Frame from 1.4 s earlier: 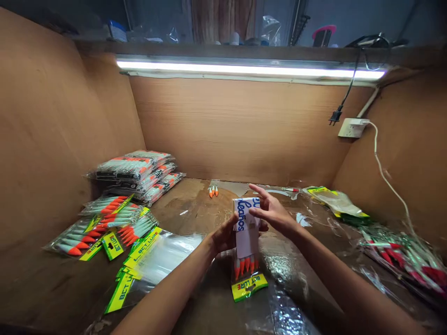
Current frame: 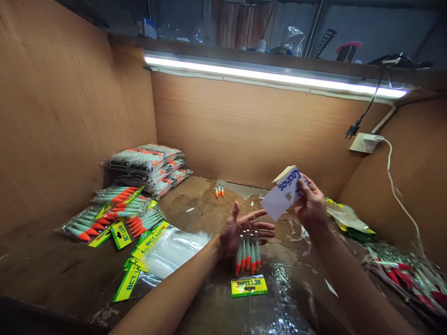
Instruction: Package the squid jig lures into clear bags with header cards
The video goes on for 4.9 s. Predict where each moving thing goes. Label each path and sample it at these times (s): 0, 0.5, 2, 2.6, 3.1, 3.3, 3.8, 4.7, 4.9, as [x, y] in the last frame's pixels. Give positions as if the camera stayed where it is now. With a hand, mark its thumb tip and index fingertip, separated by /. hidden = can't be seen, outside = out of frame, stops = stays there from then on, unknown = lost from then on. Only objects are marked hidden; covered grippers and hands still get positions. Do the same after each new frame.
clear bag of squid jigs with yellow header: [249, 261] [249, 258] [262, 241] [265, 245] [266, 246] [269, 250] [271, 250] [272, 257] [274, 260]
folded white card with blue lettering: [282, 193] [323, 222] stops
left hand: [236, 203]/[268, 215] [235, 201]/[263, 208] [268, 229]/[266, 228] [272, 234]/[269, 235] [274, 239]/[271, 238] [277, 245]/[272, 241] [279, 243]/[273, 243] [280, 250]/[279, 249] [279, 245]/[281, 244]
right hand: [299, 183]/[297, 176] [262, 246]/[258, 251] [272, 234]/[268, 235] [271, 232]/[271, 238] [285, 226]/[282, 213] [283, 228]/[276, 224] [284, 229]/[280, 230] [285, 224]/[279, 228] [282, 229]/[281, 236]

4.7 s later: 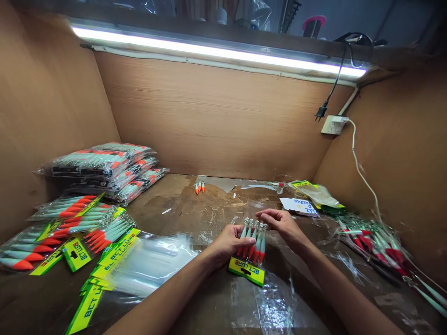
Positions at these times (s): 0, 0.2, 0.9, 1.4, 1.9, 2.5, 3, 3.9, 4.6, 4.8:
clear bag of squid jigs with yellow header: [251, 249] [252, 252] [248, 263] [247, 263] [242, 245] [246, 255] [246, 253] [248, 268] [248, 274] [247, 275]
left hand: [257, 242]/[257, 240] [256, 237]/[259, 234] [246, 222]/[252, 224] [245, 221]/[247, 235] [233, 208]/[237, 205] [242, 215]/[247, 212] [242, 215]/[247, 212] [247, 232]/[244, 236] [248, 257]/[252, 223] [248, 255]/[252, 239]
right hand: [262, 214]/[257, 219] [259, 219]/[260, 226] [247, 219]/[240, 218] [247, 211]/[245, 215] [284, 185]/[281, 182] [271, 205]/[268, 207] [275, 211]/[273, 205] [254, 233]/[251, 233] [253, 239]/[249, 238] [254, 240]/[250, 240]

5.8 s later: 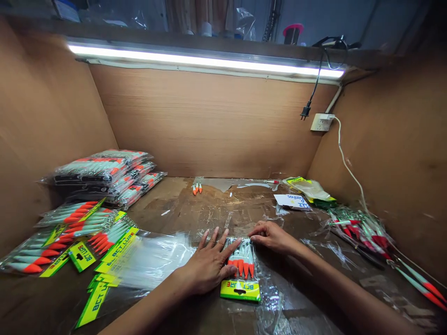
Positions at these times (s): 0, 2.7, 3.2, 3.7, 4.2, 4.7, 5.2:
clear bag of squid jigs with yellow header: [241, 268] hidden hidden [79, 219] stops
folded white card with blue lettering: [292, 202] [284, 200] [292, 195] [269, 205] [244, 206] [204, 203] [204, 203]
right hand: [253, 237]/[249, 237] [284, 202]/[281, 199] [305, 196]/[307, 195] [282, 205]/[285, 203] [242, 229]/[237, 222] [277, 198]/[280, 191] [313, 275]/[298, 258]

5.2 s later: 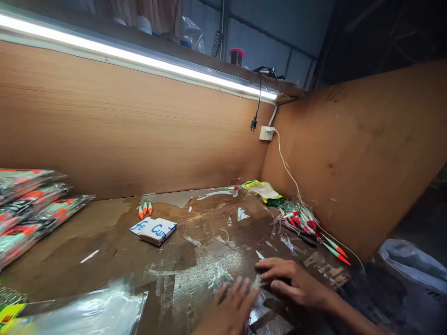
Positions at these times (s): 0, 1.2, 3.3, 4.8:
left hand: [251, 317]/[253, 284] [290, 331]/[277, 281] [154, 270]/[178, 255] unknown
right hand: [273, 279]/[260, 266] [285, 283]/[268, 277] [301, 268]/[293, 255] [58, 193]/[65, 186]

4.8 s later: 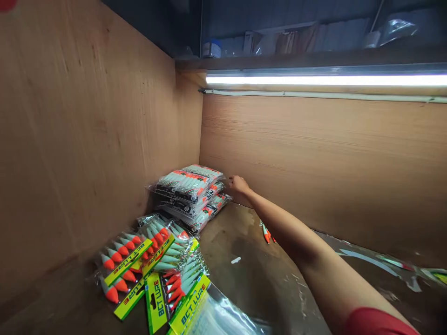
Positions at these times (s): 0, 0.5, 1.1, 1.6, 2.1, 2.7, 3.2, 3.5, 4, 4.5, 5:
large clear bulk bag of lure packs: [189, 181] [184, 176] [321, 218] [412, 268] [415, 264] [424, 259] [433, 258] [439, 259] [420, 258] [410, 275] outside
right hand: [228, 185]/[230, 181] [220, 147]/[221, 149] [309, 150]/[299, 153] [430, 203]/[406, 192] [425, 203]/[402, 194] [408, 196]/[385, 188] [412, 203]/[408, 222] [423, 227]/[401, 228] [422, 221]/[413, 227] outside outside

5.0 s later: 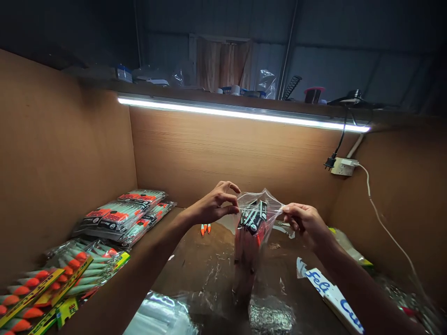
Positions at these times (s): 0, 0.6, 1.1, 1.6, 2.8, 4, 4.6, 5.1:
large clear bulk bag of lure packs: [251, 240] [259, 274] [260, 266] [260, 198] [233, 284] stops
left hand: [241, 213]/[238, 215] [222, 259]/[215, 262] [232, 284]/[226, 289] [244, 165]/[235, 177] unknown
right hand: [284, 209]/[283, 215] [294, 269]/[301, 286] [294, 302]/[304, 317] [280, 166]/[290, 179] [255, 228]/[260, 233] [263, 223]/[270, 228] [264, 237]/[268, 240] [265, 248]/[267, 250]

